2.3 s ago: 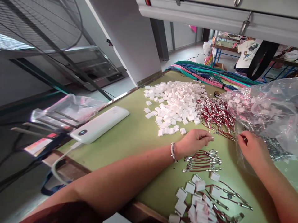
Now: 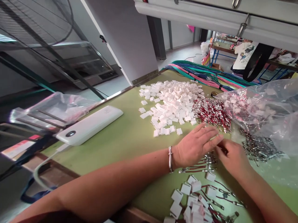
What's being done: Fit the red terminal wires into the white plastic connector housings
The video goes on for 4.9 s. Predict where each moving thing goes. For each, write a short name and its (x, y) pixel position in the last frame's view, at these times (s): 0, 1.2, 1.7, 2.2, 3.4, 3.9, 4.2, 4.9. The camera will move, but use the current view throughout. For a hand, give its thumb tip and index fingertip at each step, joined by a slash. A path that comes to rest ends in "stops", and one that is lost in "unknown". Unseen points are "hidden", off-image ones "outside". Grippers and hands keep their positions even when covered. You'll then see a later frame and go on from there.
red terminal wire: hidden (212, 136) (212, 136) (212, 136) (218, 135) (211, 141) (223, 151) hidden
left hand: (155, 146)/(168, 137) (155, 138)/(151, 143) (157, 143)/(155, 148) (155, 148)/(154, 153) (149, 132)/(151, 135) (153, 143)/(160, 141) (151, 150)/(161, 144) (152, 138)/(153, 144)
right hand: (161, 145)/(161, 150) (172, 140)/(168, 138) (161, 147)/(157, 143) (158, 153)/(160, 162) (168, 140)/(169, 143) (160, 145)/(160, 151) (163, 145)/(160, 153) (184, 138)/(184, 141)

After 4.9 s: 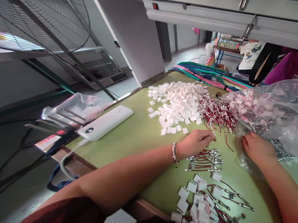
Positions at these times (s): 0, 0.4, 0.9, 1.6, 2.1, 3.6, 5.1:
red terminal wire: hidden hidden hidden hidden hidden (223, 134) (233, 141)
left hand: (157, 138)/(158, 144) (160, 141)/(158, 148) (161, 144)/(158, 153) (153, 145)/(152, 147) (158, 137)/(153, 142) (159, 145)/(154, 149) (158, 140)/(156, 145)
right hand: (190, 139)/(190, 142) (185, 138)/(181, 137) (170, 147)/(164, 148) (166, 138)/(166, 139) (167, 142)/(167, 145) (166, 147)/(163, 151) (177, 151)/(175, 154)

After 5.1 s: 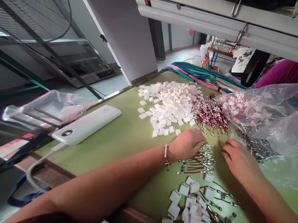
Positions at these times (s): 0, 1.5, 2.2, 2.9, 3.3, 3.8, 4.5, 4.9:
bunch of red terminal wires: (197, 162) (197, 162) (197, 162) (195, 162) (199, 158) (205, 142) (210, 135) (210, 135)
red terminal wire: (219, 141) (214, 145) (210, 144) hidden hidden hidden hidden hidden
left hand: (151, 141)/(149, 146) (156, 148)/(165, 137) (155, 145)/(152, 153) (151, 167)/(155, 142) (142, 161)/(152, 148) (147, 132)/(152, 131) (129, 140)/(132, 139) (137, 136)/(139, 134)
right hand: (169, 151)/(167, 154) (164, 149)/(160, 150) (162, 148)/(158, 149) (160, 148)/(158, 151) (160, 148)/(157, 148) (162, 148)/(159, 149) (159, 148)/(158, 152) (153, 147)/(152, 151)

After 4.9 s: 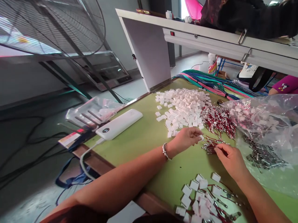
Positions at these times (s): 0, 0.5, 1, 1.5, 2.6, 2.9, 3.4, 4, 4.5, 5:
white connector housing: (201, 138) (204, 144) (205, 151) (194, 147) hidden hidden hidden hidden hidden hidden
white connector housing: hidden hidden hidden hidden (196, 133) (197, 138) (197, 139) (199, 146) (198, 148) (194, 155)
red terminal wire: (216, 147) (209, 149) (210, 157) (199, 147) hidden hidden hidden hidden hidden hidden
red terminal wire: hidden hidden hidden hidden (206, 142) (206, 143) (205, 147) (202, 150) (202, 151) (198, 166)
left hand: (146, 139)/(148, 137) (152, 146)/(155, 143) (153, 151)/(154, 151) (151, 153)/(154, 144) (146, 142)/(150, 139) (149, 145)/(155, 144) (149, 147)/(154, 145) (151, 154)/(156, 153) (150, 157)/(154, 156) (134, 125)/(129, 132)
right hand: (161, 150)/(160, 154) (157, 151)/(156, 158) (156, 155)/(159, 162) (153, 161)/(157, 169) (161, 151)/(159, 152) (160, 151)/(159, 156) (158, 152)/(159, 160) (155, 159)/(158, 167) (155, 159)/(157, 167) (156, 161)/(156, 166)

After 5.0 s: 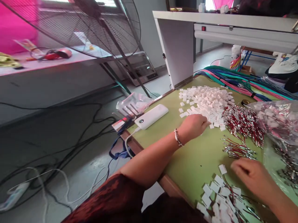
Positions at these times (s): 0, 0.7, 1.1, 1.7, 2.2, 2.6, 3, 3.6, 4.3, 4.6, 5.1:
white connector housing: hidden (218, 140) (230, 145) (232, 151) (231, 157) (237, 158) (238, 163) (240, 162) (231, 179) hidden hidden
red terminal wire: hidden (253, 158) (253, 155) (249, 156) (237, 160) (241, 161) (242, 165) (250, 164) (251, 194) hidden hidden
left hand: (154, 125)/(148, 131) (154, 137)/(159, 138) (166, 144)/(170, 133) (168, 150)/(174, 140) (173, 160)/(174, 157) (175, 155)/(172, 151) (175, 159)/(173, 155) (173, 159)/(176, 155) (174, 187)/(174, 181) (172, 170)/(168, 170) (153, 130)/(155, 131)
right hand: (176, 165)/(175, 170) (183, 152)/(179, 152) (187, 153)/(182, 154) (185, 154)/(180, 153) (179, 159)/(177, 164) (177, 157)/(175, 162) (177, 158)/(175, 165) (180, 158)/(176, 160) (182, 157)/(180, 157) (179, 151)/(178, 154) (180, 154)/(176, 155)

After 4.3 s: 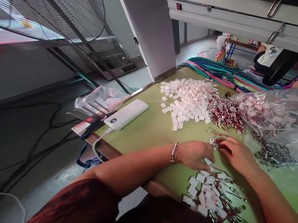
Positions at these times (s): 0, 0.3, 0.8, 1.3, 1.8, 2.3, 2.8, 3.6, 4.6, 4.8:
white connector housing: hidden hidden hidden (209, 139) (211, 151) (207, 147) (208, 160) stops
white connector housing: hidden hidden hidden hidden hidden hidden hidden (209, 134) (210, 148) (207, 148)
red terminal wire: hidden hidden (217, 144) (220, 145) (215, 154) (211, 151) (219, 168) hidden hidden hidden
red terminal wire: hidden hidden hidden hidden hidden hidden hidden (219, 136) (214, 149) (212, 150)
left hand: (160, 177)/(160, 171) (158, 161)/(154, 162) (140, 124)/(142, 125) (155, 142)/(155, 138) (157, 156)/(158, 150) (158, 158)/(156, 151) (150, 128)/(152, 125) (159, 138)/(158, 135) (160, 151)/(158, 152) (158, 152)/(156, 152)
right hand: (167, 147)/(166, 148) (165, 142)/(164, 145) (166, 145)/(162, 146) (166, 146)/(164, 149) (164, 151)/(162, 156) (162, 154)/(161, 160) (166, 142)/(163, 146) (171, 141)/(169, 140) (163, 150)/(162, 158) (161, 151)/(161, 160)

